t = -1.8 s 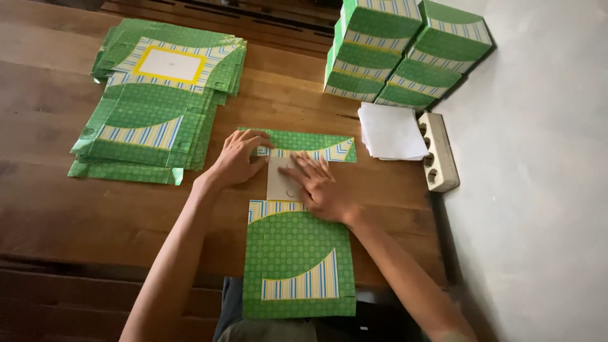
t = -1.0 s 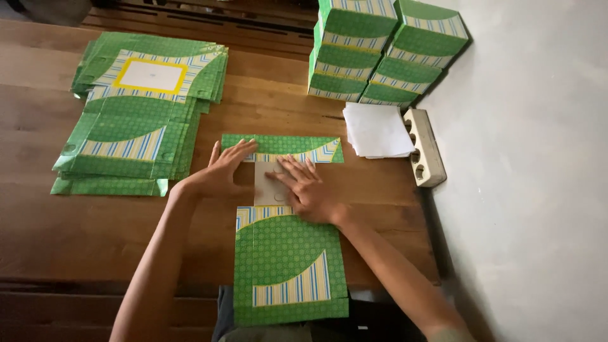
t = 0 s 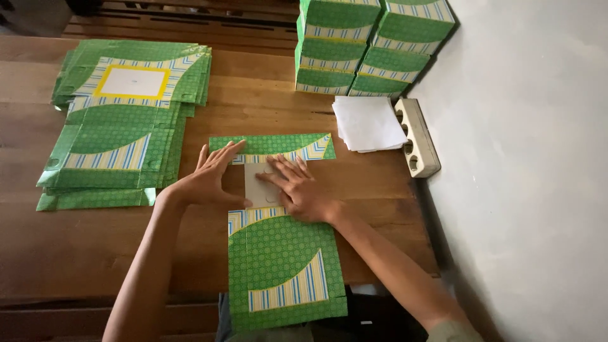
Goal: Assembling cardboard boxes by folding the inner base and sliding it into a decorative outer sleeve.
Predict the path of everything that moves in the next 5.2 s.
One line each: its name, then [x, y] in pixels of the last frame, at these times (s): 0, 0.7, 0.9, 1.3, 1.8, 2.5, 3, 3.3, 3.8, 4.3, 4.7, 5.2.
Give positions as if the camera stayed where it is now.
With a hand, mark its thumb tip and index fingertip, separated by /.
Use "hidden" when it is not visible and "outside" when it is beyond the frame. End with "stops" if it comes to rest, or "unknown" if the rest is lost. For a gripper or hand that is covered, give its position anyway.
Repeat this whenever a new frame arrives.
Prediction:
green patterned cardboard box blank: [283, 226] [283, 226] [283, 225] [283, 226] [283, 223] [273, 213] [194, 90] [264, 175] [267, 199] [272, 210] [271, 216] [266, 209]
left hand: [250, 215]/[244, 144] [242, 163]/[244, 147] [242, 168]/[243, 144] [257, 219]/[247, 143] [256, 212]/[250, 159] [246, 188]/[241, 184] [154, 73]/[177, 48] [290, 217]/[306, 209] [300, 177]/[297, 161] [296, 182]/[286, 138] [304, 199]/[306, 155] [324, 247]/[305, 186]
right hand: [281, 191]/[257, 176] [280, 193]/[259, 177] [280, 191]/[257, 176] [269, 192]/[265, 167] [295, 189]/[291, 147] [327, 180]/[326, 170] [323, 153]/[318, 150] [353, 129]/[353, 135] [341, 155]/[336, 147] [341, 156]/[340, 152] [343, 156]/[339, 150] [354, 155]/[349, 156]

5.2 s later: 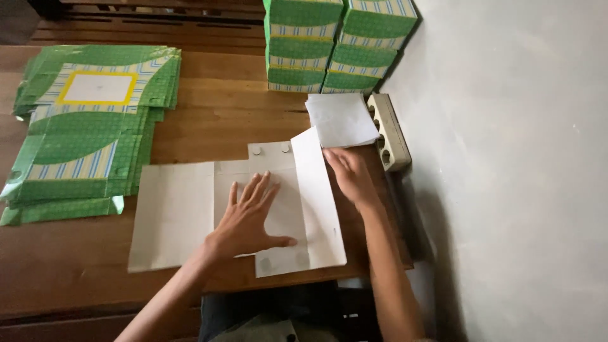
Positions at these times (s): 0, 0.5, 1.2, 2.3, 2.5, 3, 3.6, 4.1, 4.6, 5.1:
green patterned cardboard box blank: [237, 211] [232, 220] [229, 229] [229, 228] [230, 228] [232, 227] [230, 227] [231, 228] [236, 228] [239, 240]
left hand: [297, 245]/[278, 186] [282, 212]/[274, 174] [297, 241]/[297, 205] [300, 236]/[296, 209] [306, 232]/[297, 206] [307, 231]/[298, 205] [307, 231]/[297, 208] [305, 232]/[298, 206] [256, 254]/[251, 212] [166, 307]/[171, 281]
right hand: [323, 153]/[320, 154] [302, 246]/[291, 235] [310, 220]/[318, 208] [312, 251]/[324, 217] [312, 247]/[324, 217] [309, 195]/[322, 181] [310, 216]/[321, 191] [311, 248]/[321, 215] [313, 194]/[295, 177] [318, 218]/[312, 216]

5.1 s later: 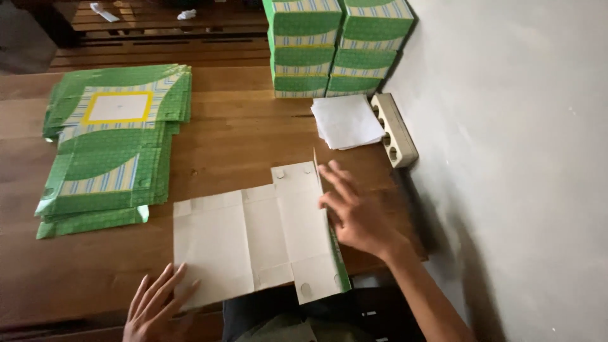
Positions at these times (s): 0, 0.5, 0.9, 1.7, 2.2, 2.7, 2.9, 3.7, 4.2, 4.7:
green patterned cardboard box blank: [258, 239] [258, 204] [256, 202] [255, 203] [251, 205] stops
left hand: [193, 307]/[197, 282] [108, 236]/[116, 239] [171, 161]/[159, 134] [313, 212]/[314, 190] [310, 212]/[309, 184] [308, 222]/[307, 185] stops
right hand: [332, 214]/[326, 212] [379, 194]/[386, 185] [349, 198]/[351, 192] [340, 199]/[331, 200] [318, 222]/[313, 210] [320, 217]/[333, 212] [317, 196]/[334, 191] [320, 186]/[334, 182] [319, 237]/[333, 212] [316, 200]/[335, 190]

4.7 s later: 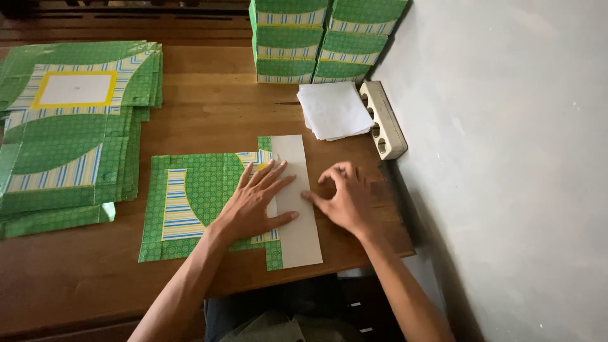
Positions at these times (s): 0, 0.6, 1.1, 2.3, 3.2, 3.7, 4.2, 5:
green patterned cardboard box blank: [230, 203] [230, 203] [233, 205] [242, 217] [264, 172] [263, 191] stops
left hand: [295, 218]/[295, 180] [295, 219]/[294, 180] [275, 180]/[274, 152] [261, 287]/[259, 264] [296, 192]/[274, 150] [295, 219]/[278, 185] [291, 247]/[292, 218] [291, 261]/[289, 236]
right hand: [304, 195]/[323, 185] [307, 164]/[318, 159] [309, 214]/[295, 190] [327, 209]/[340, 195] [289, 237]/[298, 213] [324, 256]/[325, 249] [308, 255]/[302, 242] [304, 242]/[303, 224]

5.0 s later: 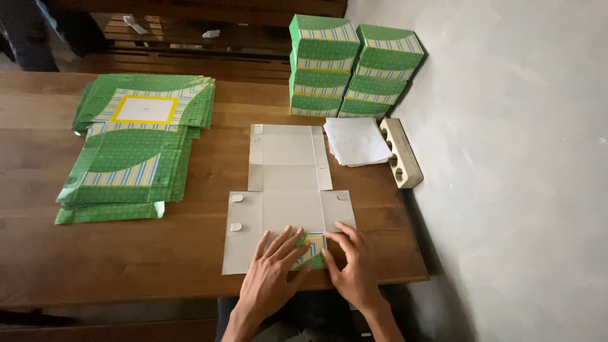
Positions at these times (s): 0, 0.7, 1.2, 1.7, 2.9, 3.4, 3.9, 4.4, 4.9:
left hand: [311, 267]/[311, 244] [311, 267]/[311, 244] [312, 267]/[311, 244] [313, 268]/[312, 243] [312, 267]/[312, 243] [307, 266]/[308, 242] [235, 278]/[208, 252] [243, 273]/[227, 249] [279, 270]/[280, 261]
right hand: [324, 250]/[324, 234] [323, 233]/[330, 216] [328, 267]/[339, 235] [324, 249]/[335, 225] [327, 261]/[335, 237] [315, 242]/[306, 221] [314, 248]/[294, 231] [291, 249]/[293, 220] [287, 252]/[286, 222]

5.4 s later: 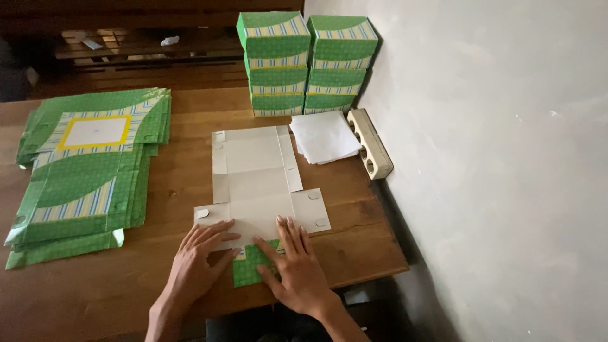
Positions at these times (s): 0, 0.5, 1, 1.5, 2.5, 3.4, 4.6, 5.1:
green patterned cardboard box blank: [259, 205] [258, 207] [258, 205] [256, 206] [258, 206] [258, 211] [242, 208] [243, 209]
left hand: [238, 253]/[238, 238] [248, 300]/[236, 228] [235, 255]/[234, 227] [236, 253]/[235, 230] [226, 263]/[241, 247] [214, 266]/[198, 265] [263, 262]/[245, 239] [270, 272]/[265, 237]
right hand: [257, 267]/[254, 237] [256, 269]/[253, 237] [256, 269]/[254, 238] [254, 268]/[252, 237] [297, 259]/[275, 234] [311, 246]/[319, 244] [276, 251]/[266, 224] [277, 255]/[269, 236]

